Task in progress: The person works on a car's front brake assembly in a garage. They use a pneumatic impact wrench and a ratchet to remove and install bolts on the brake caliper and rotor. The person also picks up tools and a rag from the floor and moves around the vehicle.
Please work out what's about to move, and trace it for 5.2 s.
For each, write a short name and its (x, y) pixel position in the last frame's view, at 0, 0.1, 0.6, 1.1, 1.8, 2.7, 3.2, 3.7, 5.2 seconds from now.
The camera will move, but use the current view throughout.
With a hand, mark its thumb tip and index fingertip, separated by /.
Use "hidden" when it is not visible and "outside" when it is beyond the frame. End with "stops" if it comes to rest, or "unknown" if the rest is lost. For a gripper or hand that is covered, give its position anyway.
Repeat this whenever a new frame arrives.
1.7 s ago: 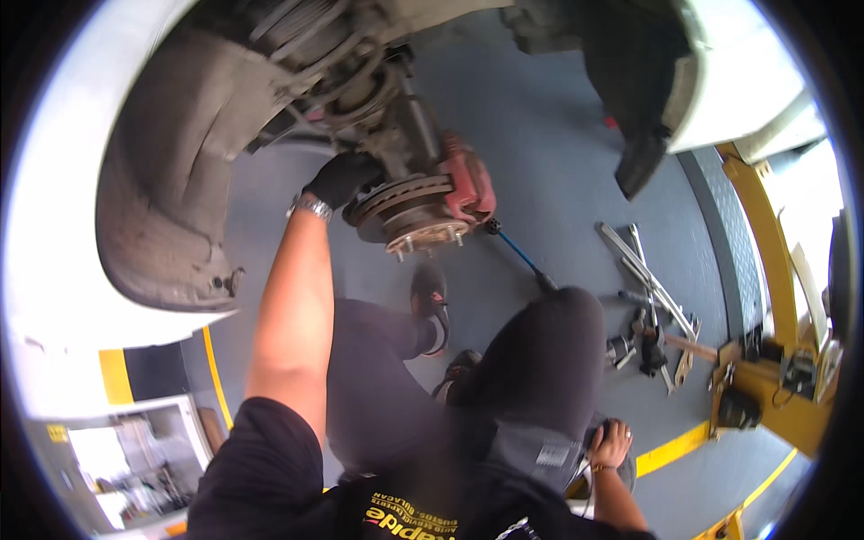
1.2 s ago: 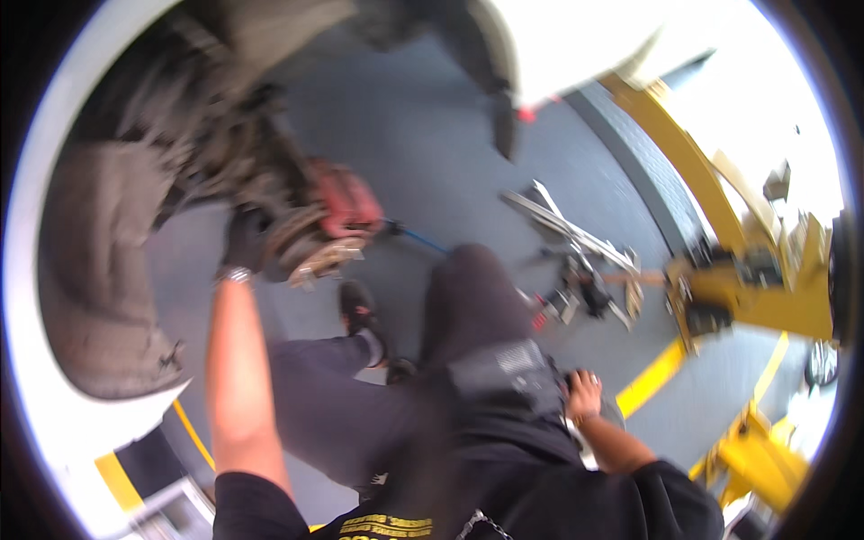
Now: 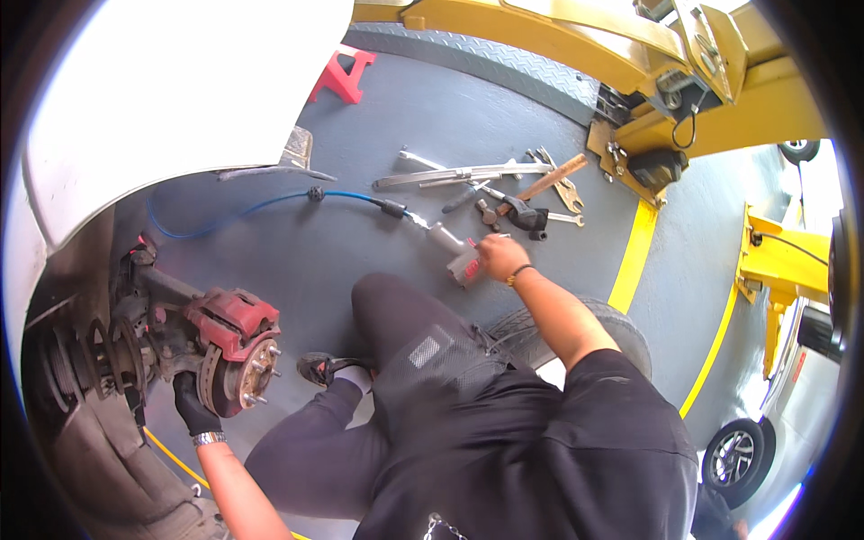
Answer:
long chrome breaker bar: (479, 171) (479, 171) (479, 171) (479, 171) (479, 171) (479, 171) (479, 171) (467, 188) (466, 539)
dark deep socket: hidden hidden hidden (293, 412) (178, 344) hidden hidden hidden (396, 510)
left hand: (183, 373)/(185, 359) (191, 374)/(194, 366) (173, 376)/(164, 367) (288, 424)/(262, 408) (162, 349)/(160, 341) (154, 385)/(157, 374) (160, 397)/(162, 394) (152, 388)/(160, 373) (410, 496)/(407, 506)
right hand: (483, 257)/(483, 250) (527, 238)/(534, 227) (543, 221)/(545, 210) (315, 414)/(278, 394) (473, 286)/(461, 268) (490, 215)/(491, 203) (436, 200)/(433, 193) (428, 185)/(428, 182) (404, 460)/(361, 444)

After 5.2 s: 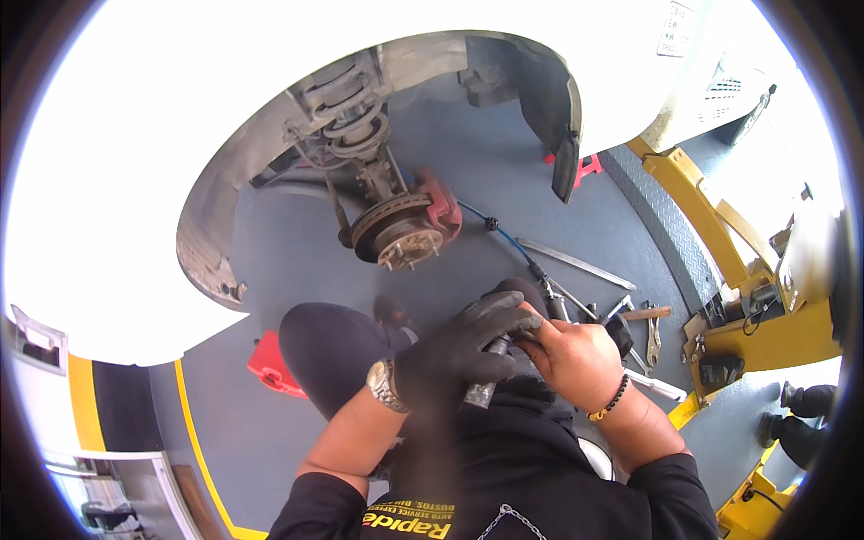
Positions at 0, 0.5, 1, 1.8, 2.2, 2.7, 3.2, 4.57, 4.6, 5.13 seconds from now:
long chrome breaker bar: (601, 364) (611, 408) (613, 407) (577, 402) (570, 370) (583, 331) (514, 304) (562, 341) (576, 336) (454, 293)
dark deep socket: (485, 382) (463, 419) (500, 421) (536, 431) (538, 384) (478, 385) (362, 350) (501, 360) (492, 349) (412, 231)
left hand: (504, 380)/(514, 371) (488, 413)/(497, 397) (519, 420)/(521, 406) (547, 414)/(573, 380) (523, 386)/(530, 317) (488, 378)/(476, 330) (375, 314)/(351, 265) (497, 343)/(434, 261) (486, 327)/(425, 259) (444, 252)/(424, 225)
right hand: (525, 348)/(523, 305) (511, 401)/(516, 376) (530, 412)/(533, 383) (540, 477)/(529, 365) (528, 428)/(554, 321) (498, 438)/(494, 339) (400, 415)/(408, 276) (520, 383)/(502, 310) (522, 384)/(508, 305) (612, 301)/(638, 261)

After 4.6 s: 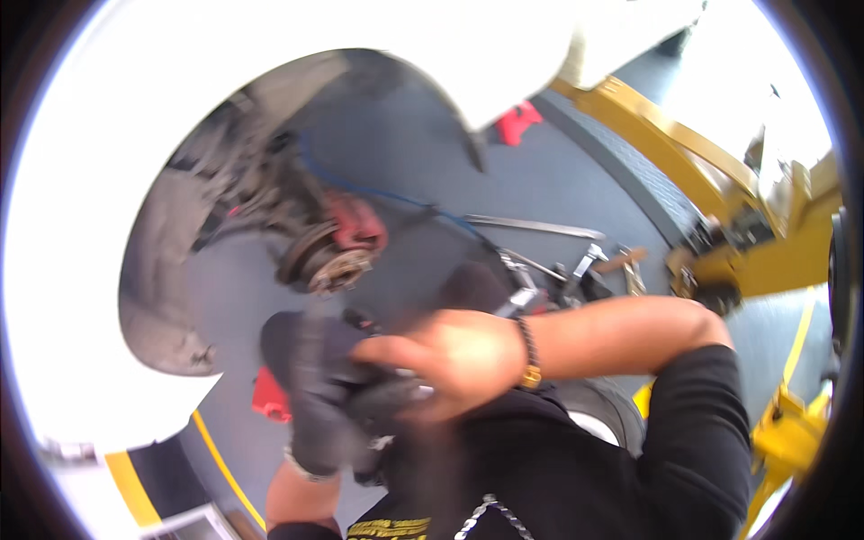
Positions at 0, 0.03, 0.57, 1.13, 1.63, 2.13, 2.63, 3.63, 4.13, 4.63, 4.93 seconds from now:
long chrome breaker bar: (385, 405) (392, 398) (313, 360) (266, 332) (267, 324) (283, 312) (291, 309) (285, 316) (285, 312) (285, 319) (293, 314)
dark deep socket: (385, 398) (373, 390) (289, 287) (246, 220) (247, 242) (254, 237) (256, 239) (248, 243) (252, 239) stops
silver combination wrench: (620, 303) (620, 303) (620, 303) (593, 324) (654, 301) (481, 227) (305, 215) (303, 221) (298, 216) (321, 230) (300, 212)
left hand: (378, 382)/(311, 313) (365, 368)/(307, 309) (345, 281)/(322, 259) (280, 353)/(289, 352) (281, 335)/(282, 331) (301, 323)/(293, 310) (311, 323)/(301, 304) (314, 347)/(325, 366) (315, 347)/(325, 366) (307, 350)/(324, 368) (313, 342)/(332, 355)
right hand: (408, 418)/(360, 358) (403, 422)/(359, 356) (526, 287)/(548, 233) (607, 330)/(607, 327) (654, 321)/(659, 321) (500, 261)/(504, 252) (324, 218)/(322, 207) (328, 229)/(326, 215) (318, 226)/(323, 210) (343, 221)/(354, 215) (326, 326)/(338, 322)

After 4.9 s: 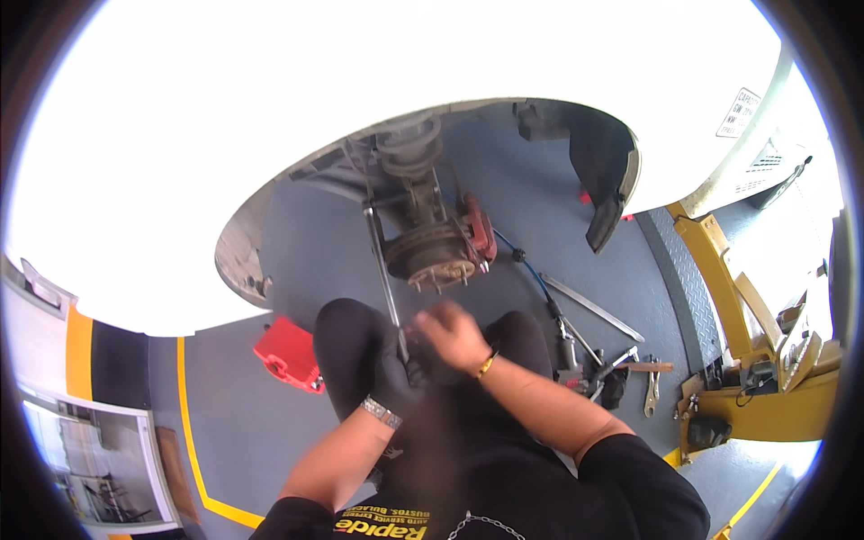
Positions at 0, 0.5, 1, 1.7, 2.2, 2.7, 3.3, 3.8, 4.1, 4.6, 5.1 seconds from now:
long chrome breaker bar: (387, 290) (376, 281) (372, 283) (375, 255) (323, 224) (333, 225) (361, 172) (373, 248) (362, 255) (326, 270) (320, 284)
dark deep socket: (389, 200) (393, 199) (394, 196) (402, 186) (396, 191) (388, 198) (389, 202) (390, 205) (382, 199) (387, 202) (373, 207)
silver combination wrench: (450, 216) (450, 216) (450, 216) (442, 202) (442, 203) (443, 208) (452, 209) (450, 208) (441, 211) (444, 203) (439, 198)
left hand: (392, 325)/(408, 346) (377, 326)/(381, 361) (406, 343)/(389, 329) (384, 315)/(386, 314) (314, 195)/(328, 188) (356, 179)/(359, 202) (383, 169)/(371, 164) (344, 218)/(377, 201) (368, 192)/(375, 200) (368, 192)/(368, 206) (349, 197)/(351, 209)
right hand: (421, 318)/(426, 318) (374, 299)/(370, 319) (376, 305)/(373, 319) (460, 258)/(460, 233) (461, 252)/(462, 229) (461, 253)/(460, 229) (471, 241)/(469, 215) (467, 242)/(466, 219) (459, 242)/(458, 219) stops

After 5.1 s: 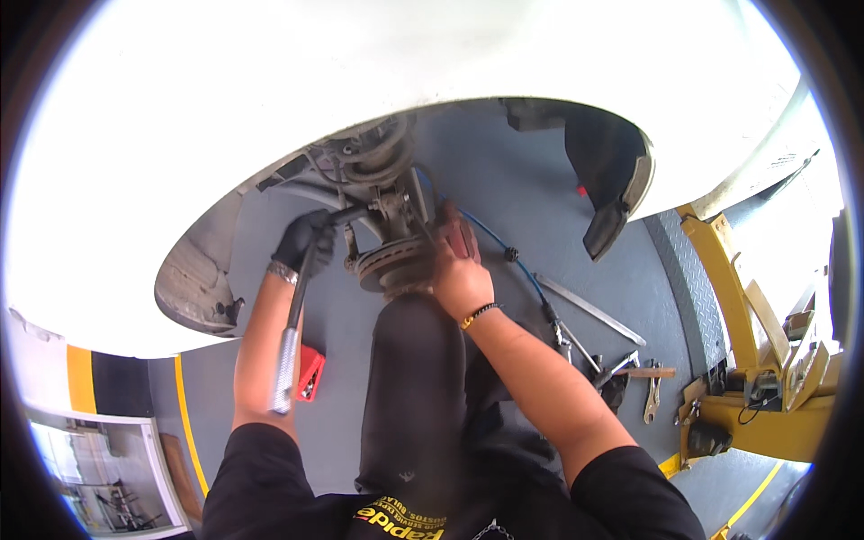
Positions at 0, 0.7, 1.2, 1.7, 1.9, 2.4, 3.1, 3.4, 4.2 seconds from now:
long chrome breaker bar: (297, 300) (346, 290) (345, 273) (332, 257) (332, 253) (358, 277) (351, 259) (369, 253) (369, 259)
dark deep socket: (351, 213) (357, 201) (364, 208) (367, 210) (365, 205) (380, 203) (369, 206) (391, 200) (391, 199)
silver combination wrench: (421, 202) (424, 203) (421, 203) (424, 205) (424, 201) (438, 216) (431, 220) (437, 222) (447, 225)
left hand: (325, 204)/(326, 217) (326, 197)/(334, 199) (343, 210)/(342, 207) (348, 214)/(345, 216) (350, 206)/(349, 207) (354, 193)/(365, 204) (338, 230)/(344, 222) (371, 280)/(362, 264) (379, 299)/(379, 305)

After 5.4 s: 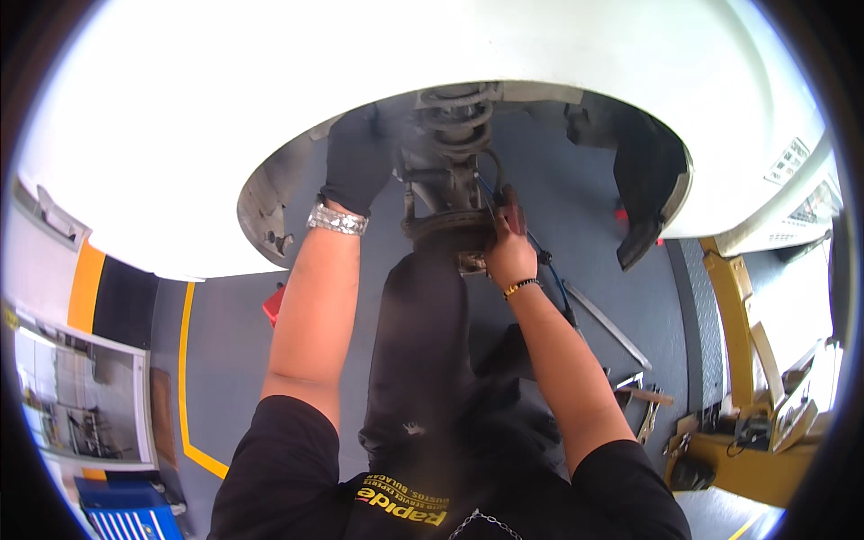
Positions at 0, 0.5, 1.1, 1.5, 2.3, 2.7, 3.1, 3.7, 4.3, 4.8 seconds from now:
long chrome breaker bar: (371, 138) (395, 119) (379, 143) (372, 258) (389, 264) (368, 151) (336, 162) (339, 221) (391, 283) (369, 279)
dark deep socket: (424, 175) (433, 175) (431, 173) (421, 178) (432, 181) (431, 180) (430, 179) (405, 200) (431, 204) (427, 209)
silver combination wrench: (487, 200) (494, 202) (482, 187) (486, 187) (483, 187) (486, 186) (487, 186) (485, 185) (483, 174) (482, 186)
left hand: (393, 115)/(395, 102) (416, 116)/(422, 120) (411, 165)/(413, 162) (402, 172)/(404, 166) (415, 174)/(419, 170) (418, 170)/(414, 175) (415, 168)/(414, 173) (391, 193)/(394, 195) (415, 203)/(416, 197) (410, 203)/(414, 202)
right hand: (497, 241)/(497, 213) (504, 241)/(508, 215) (492, 240)/(495, 213) (493, 244)/(496, 215) (498, 248)/(501, 219) (496, 245)/(500, 219) (501, 245)/(501, 216) (509, 238)/(518, 210) (508, 205)/(515, 210) (514, 215)/(518, 216)

